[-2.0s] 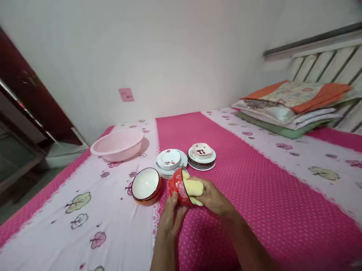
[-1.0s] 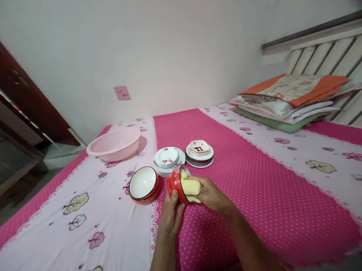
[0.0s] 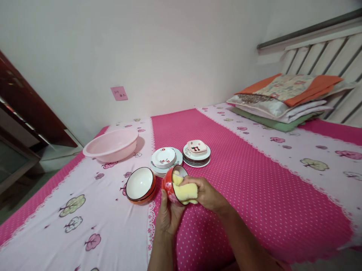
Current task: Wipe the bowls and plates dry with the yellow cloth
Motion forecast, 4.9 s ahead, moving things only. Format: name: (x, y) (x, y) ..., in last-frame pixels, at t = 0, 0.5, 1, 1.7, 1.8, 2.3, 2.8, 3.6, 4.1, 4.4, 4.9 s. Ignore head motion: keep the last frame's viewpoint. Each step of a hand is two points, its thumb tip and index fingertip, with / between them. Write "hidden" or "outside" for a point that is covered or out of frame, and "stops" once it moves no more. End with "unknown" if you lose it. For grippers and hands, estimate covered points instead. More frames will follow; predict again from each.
red floral bowl: (175, 185) (180, 180) (178, 185) (177, 191) (177, 191) (182, 191) (183, 191) (181, 187) (184, 189) (184, 188) (181, 188)
yellow cloth: (186, 190) (189, 183) (181, 191) (183, 188) (182, 192) (189, 188) (190, 188) (190, 183) (191, 183) (194, 178) (190, 184)
left hand: (164, 185)/(174, 175) (178, 190)/(182, 182) (165, 185)/(174, 176) (161, 184)/(175, 177) (160, 184)/(174, 178) (172, 188)/(183, 183) (170, 189)/(185, 186) (174, 190)/(178, 179) (174, 190)/(188, 187) (179, 192)/(186, 192) (167, 185)/(182, 180)
right hand: (181, 198)/(180, 194) (188, 190)/(184, 183) (181, 197)/(175, 195) (181, 198)/(175, 187) (181, 200)/(174, 192) (188, 197)/(183, 192) (185, 199)/(181, 195) (186, 194)/(182, 183) (188, 192)/(185, 184) (191, 188)/(185, 176) (186, 203)/(181, 186)

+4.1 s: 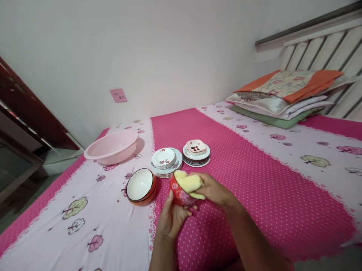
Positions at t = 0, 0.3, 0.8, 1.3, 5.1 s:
red floral bowl: (183, 189) (184, 188) (180, 189) (180, 189) (184, 206)
yellow cloth: (189, 183) (193, 178) (189, 184) (198, 180) (196, 194)
left hand: (174, 190)/(188, 187) (179, 192)/(186, 192) (167, 185)/(182, 180) (165, 186)/(173, 175) (167, 186)/(170, 201)
right hand: (187, 192)/(184, 184) (190, 188)/(184, 176) (185, 203)/(180, 186) (191, 186)/(184, 173) (188, 175)/(185, 182)

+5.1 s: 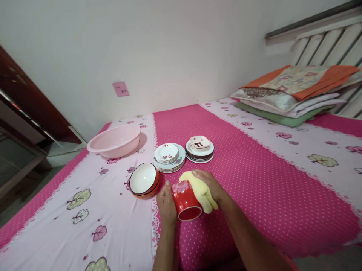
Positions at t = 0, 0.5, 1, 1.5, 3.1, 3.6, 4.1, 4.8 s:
red floral bowl: (187, 200) (178, 199) (174, 192) (182, 196) (177, 180) (178, 177) (177, 176) (179, 189)
yellow cloth: (200, 189) (187, 187) (196, 193) (204, 190) hidden (196, 179) (198, 188) (191, 188)
left hand: (170, 180)/(173, 195) (165, 182)/(172, 185) (160, 187)/(165, 186) (162, 182)/(170, 190) (162, 183)/(165, 172) (167, 179)/(172, 169) (174, 179)/(178, 175) (169, 184)/(175, 176)
right hand: (192, 170)/(189, 177) (180, 182)/(178, 169) (198, 171)/(180, 177) (196, 166)/(184, 174) unknown

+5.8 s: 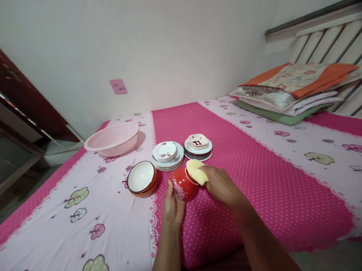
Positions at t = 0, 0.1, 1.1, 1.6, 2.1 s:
red floral bowl: (184, 184) (184, 183) (180, 181) (189, 183) (199, 186)
yellow cloth: (197, 172) (197, 166) (190, 175) (187, 180) (209, 172)
left hand: (172, 179)/(177, 171) (169, 179)/(177, 170) (160, 178)/(172, 169) (187, 189)/(184, 177) (199, 197)/(201, 186)
right hand: (208, 177)/(195, 171) (210, 175)/(196, 163) unknown

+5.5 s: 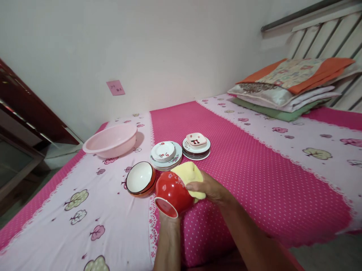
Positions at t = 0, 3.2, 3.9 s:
yellow cloth: (190, 178) hidden (201, 185)

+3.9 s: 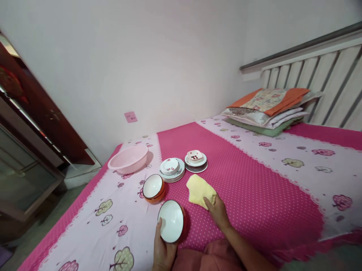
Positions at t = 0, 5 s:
red floral bowl: (171, 221) (194, 175)
yellow cloth: (200, 191) (205, 204)
left hand: (165, 219)/(163, 210) (191, 175)/(191, 177)
right hand: (204, 196)/(207, 196) (211, 204)/(211, 198)

